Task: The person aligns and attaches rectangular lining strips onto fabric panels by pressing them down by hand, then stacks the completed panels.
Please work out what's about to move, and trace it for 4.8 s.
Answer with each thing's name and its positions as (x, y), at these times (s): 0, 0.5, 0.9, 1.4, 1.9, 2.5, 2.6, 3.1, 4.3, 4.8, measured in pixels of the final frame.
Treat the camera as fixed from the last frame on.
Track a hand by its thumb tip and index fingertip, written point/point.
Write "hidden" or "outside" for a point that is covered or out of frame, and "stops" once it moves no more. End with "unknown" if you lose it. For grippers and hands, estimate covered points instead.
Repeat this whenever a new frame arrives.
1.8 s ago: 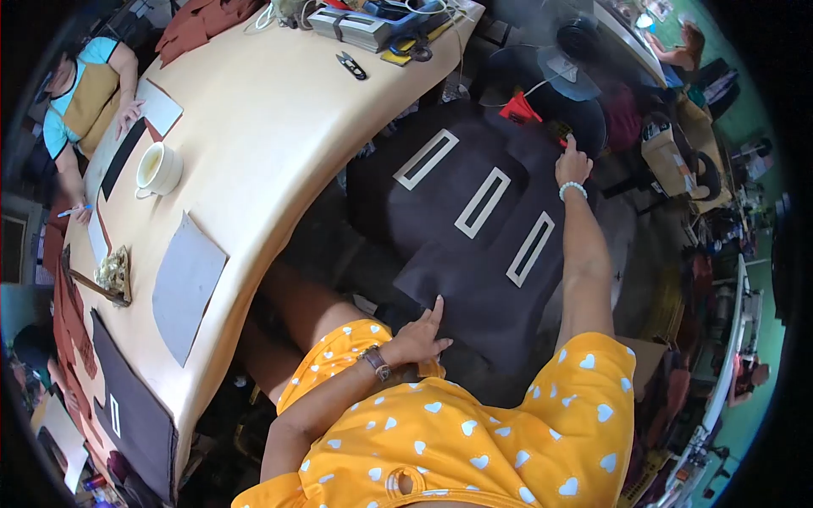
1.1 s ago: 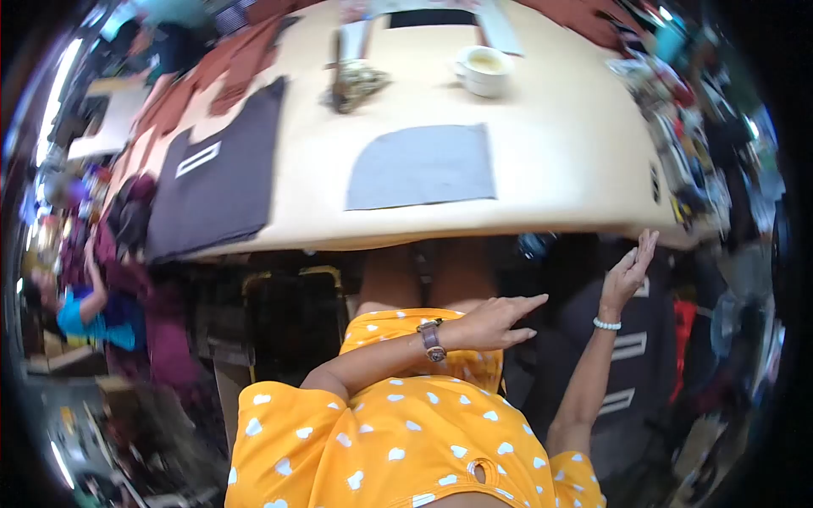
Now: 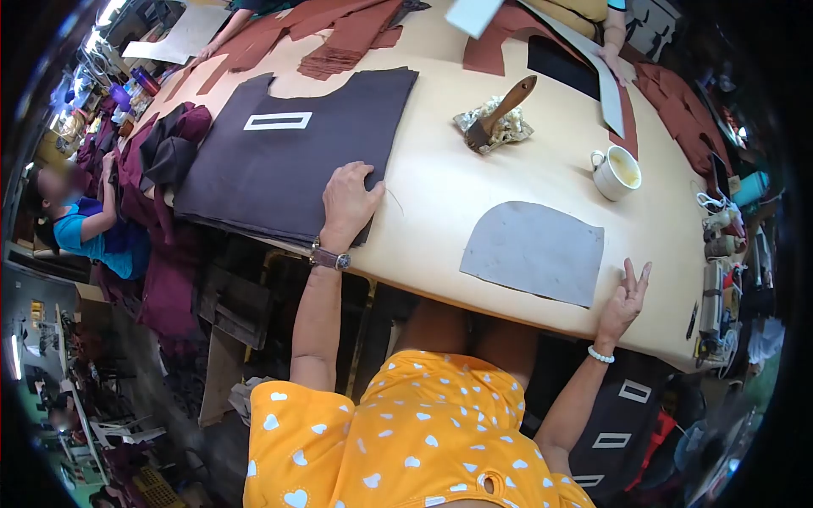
dark fabric panel with white rectangular strip: (278, 132) (277, 133) (278, 131) (292, 133) (390, 184) (512, 258) (520, 255) stops
left hand: (380, 182)/(368, 168) (379, 179)/(371, 171) (367, 172)/(364, 165) (366, 167)/(368, 166) (497, 304)/(497, 299) (506, 290)/(510, 266) (493, 273)/(497, 244) stops
right hand: (622, 291)/(648, 263) (621, 288)/(645, 261) (621, 289)/(645, 261) (617, 282)/(630, 258) (522, 225)/(551, 175) (627, 256)/(653, 232) (631, 250)/(655, 223) (616, 186)/(635, 180) (576, 294)/(565, 259) (552, 289)/(566, 269)

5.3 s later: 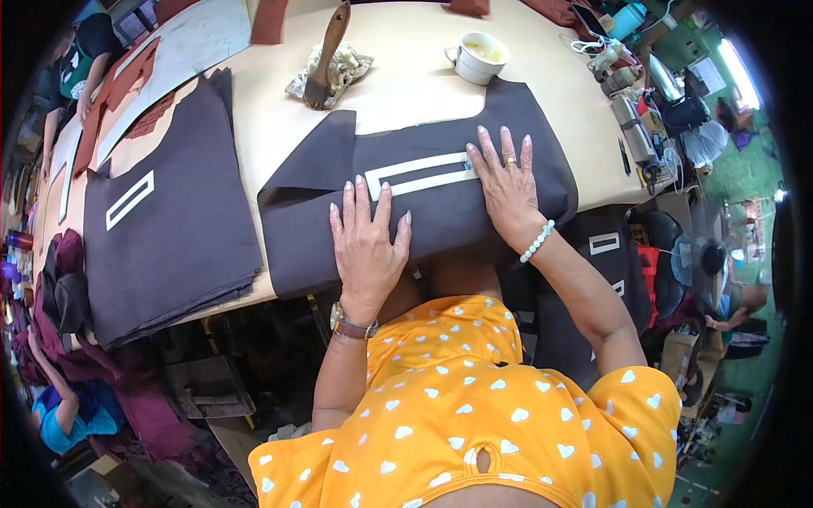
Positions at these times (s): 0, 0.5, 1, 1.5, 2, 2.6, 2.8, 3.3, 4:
dark fabric panel with white rectangular strip: (422, 182) (415, 183) (419, 180) (422, 177) (415, 183) (454, 176) (472, 162) (606, 314) (624, 279)
left hand: (403, 218)/(384, 185) (307, 217)/(280, 195) (304, 219)/(283, 199) (302, 218)/(282, 200) (290, 200)/(259, 196) (285, 184)/(263, 139) (261, 182)/(251, 131) (530, 273)/(546, 250) (560, 278)/(575, 252)
right hand: (489, 181)/(474, 145) (457, 194)/(438, 156) (402, 204)/(378, 167) (411, 205)/(365, 191) (461, 184)/(423, 166) (540, 124)/(558, 104) (562, 120)/(583, 98) (647, 319)/(666, 300) (654, 262)/(664, 252)

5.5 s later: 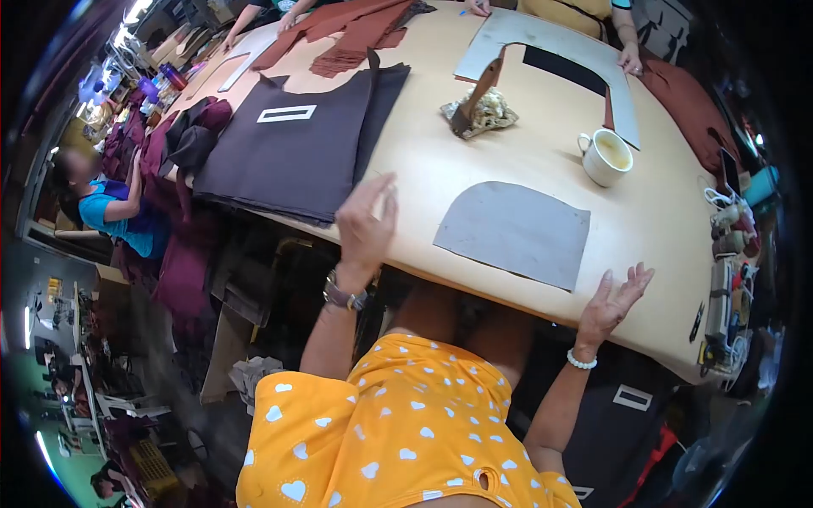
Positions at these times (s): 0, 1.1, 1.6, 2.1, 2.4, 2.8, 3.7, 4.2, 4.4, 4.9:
dark fabric panel with white rectangular strip: (286, 126) (283, 123) (304, 149) (441, 219) (504, 242) stops
left hand: (390, 194)/(391, 176) (333, 140)/(334, 134) (391, 230)/(402, 207) (497, 326)/(511, 285) (457, 243)/(458, 212) stops
right hand: (617, 275)/(654, 268) (608, 274)/(638, 260) (410, 177)/(441, 127) (584, 227)/(614, 192) (628, 243)/(656, 213) (633, 220)/(662, 199) (618, 170)/(610, 164) (563, 276)/(552, 244) (562, 276)/(560, 241) (540, 272)/(557, 256)

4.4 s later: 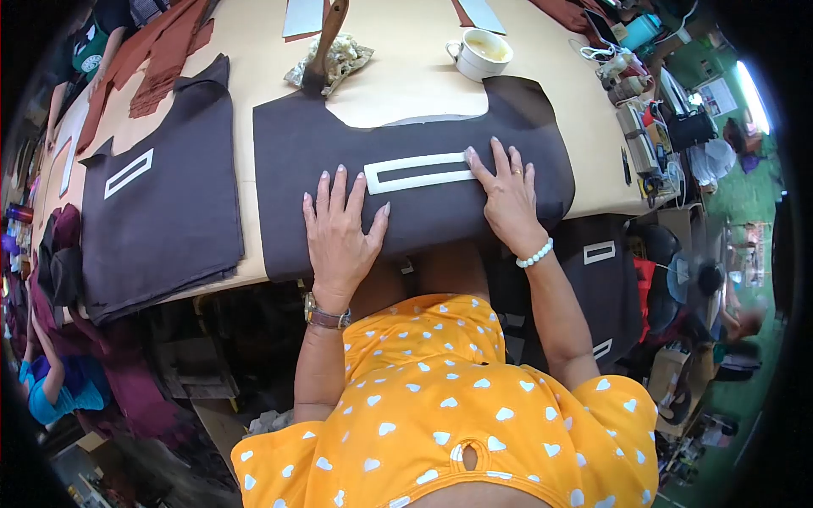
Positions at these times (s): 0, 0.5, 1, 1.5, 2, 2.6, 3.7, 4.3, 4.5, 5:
dark fabric panel with white rectangular strip: (420, 178) (420, 178) (421, 179) (418, 178) (415, 179) (420, 179) (432, 178) (535, 264) (565, 336) (603, 346)
left hand: (381, 208)/(359, 177) (381, 209)/(359, 177) (381, 209)/(356, 176) (369, 207)/(345, 167) (348, 209)/(325, 167) (328, 223)/(285, 173) (286, 174)/(260, 151) (400, 223)/(403, 197) (524, 303)/(545, 282) (559, 328)/(584, 302)
right hand: (493, 186)/(474, 154) (471, 193)/(479, 170) (486, 185)/(470, 147) (486, 191)/(473, 151) (454, 194)/(433, 155) (393, 199)/(368, 163) (542, 131)/(568, 111) (610, 250)/(629, 234) (618, 353)/(634, 340) (652, 335)/(665, 328)

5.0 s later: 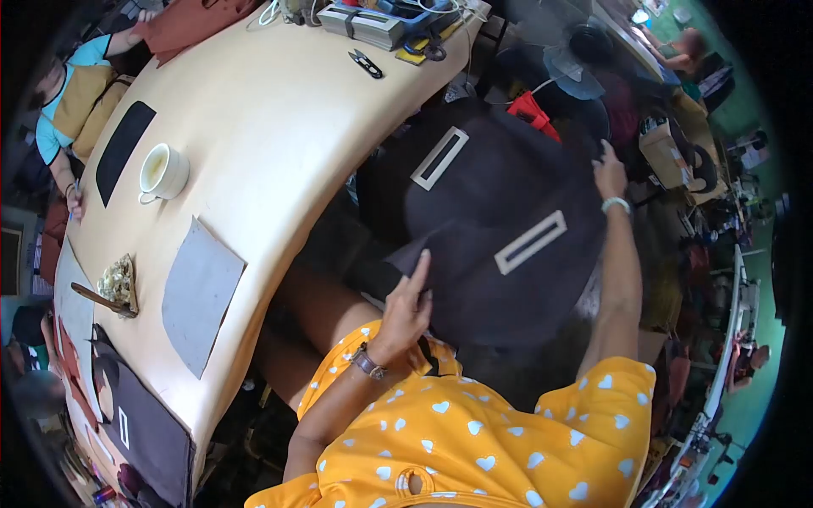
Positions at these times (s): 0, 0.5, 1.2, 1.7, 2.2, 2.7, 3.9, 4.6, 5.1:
dark fabric panel with white rectangular strip: (527, 245) (481, 199) (470, 206) stops
dark fabric panel with white rectangular strip: (130, 427) (130, 427) (130, 427) (130, 427) (130, 432) (131, 431) (183, 358) (198, 313) (209, 305)
left hand: (428, 296)/(425, 250) (392, 269)/(367, 231) (249, 340)/(229, 325) (140, 408)/(137, 407) (148, 395)/(144, 395) (139, 403)/(135, 400) (249, 351)/(227, 329) (201, 350)/(181, 336) (201, 351)/(181, 338)
right hand: (595, 162)/(602, 141) (516, 113)/(520, 92) (286, 156)/(290, 103) (209, 282)/(184, 248) (209, 280)/(185, 249) (209, 279)/(186, 249) (203, 227)/(179, 190) (194, 162)/(168, 128) (139, 202)/(159, 169)

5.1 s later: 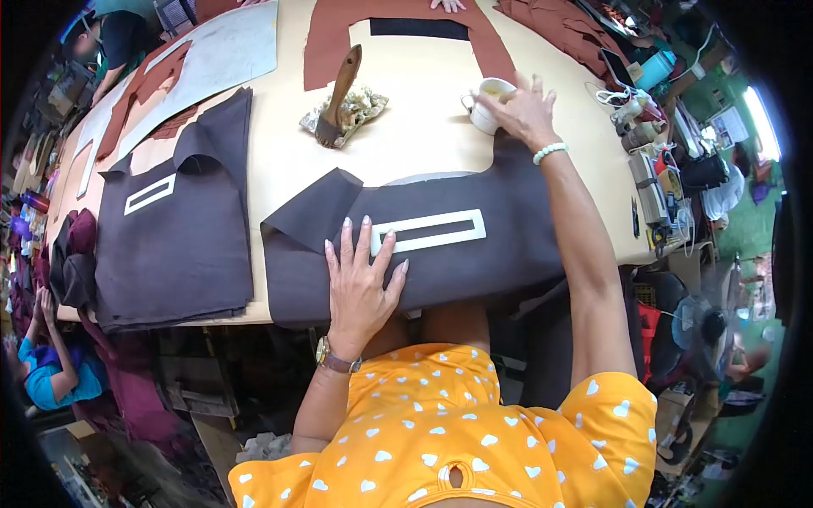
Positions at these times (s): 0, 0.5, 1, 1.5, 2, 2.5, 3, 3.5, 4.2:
left hand: (401, 267)/(391, 235) (400, 267)/(370, 221) (402, 268)/(367, 222) (403, 269)/(366, 224) (342, 271)/(303, 236) (342, 269)/(303, 235) (324, 268)/(302, 236) (322, 268)/(303, 236) (297, 229)/(269, 220)
right hand: (477, 101)/(502, 103) (512, 143)/(497, 140) (493, 253)/(472, 222) (480, 255)/(482, 220) (493, 247)/(478, 208) (448, 254)/(434, 214) (397, 262)/(379, 221) (415, 258)/(368, 245) (547, 203)/(578, 182)

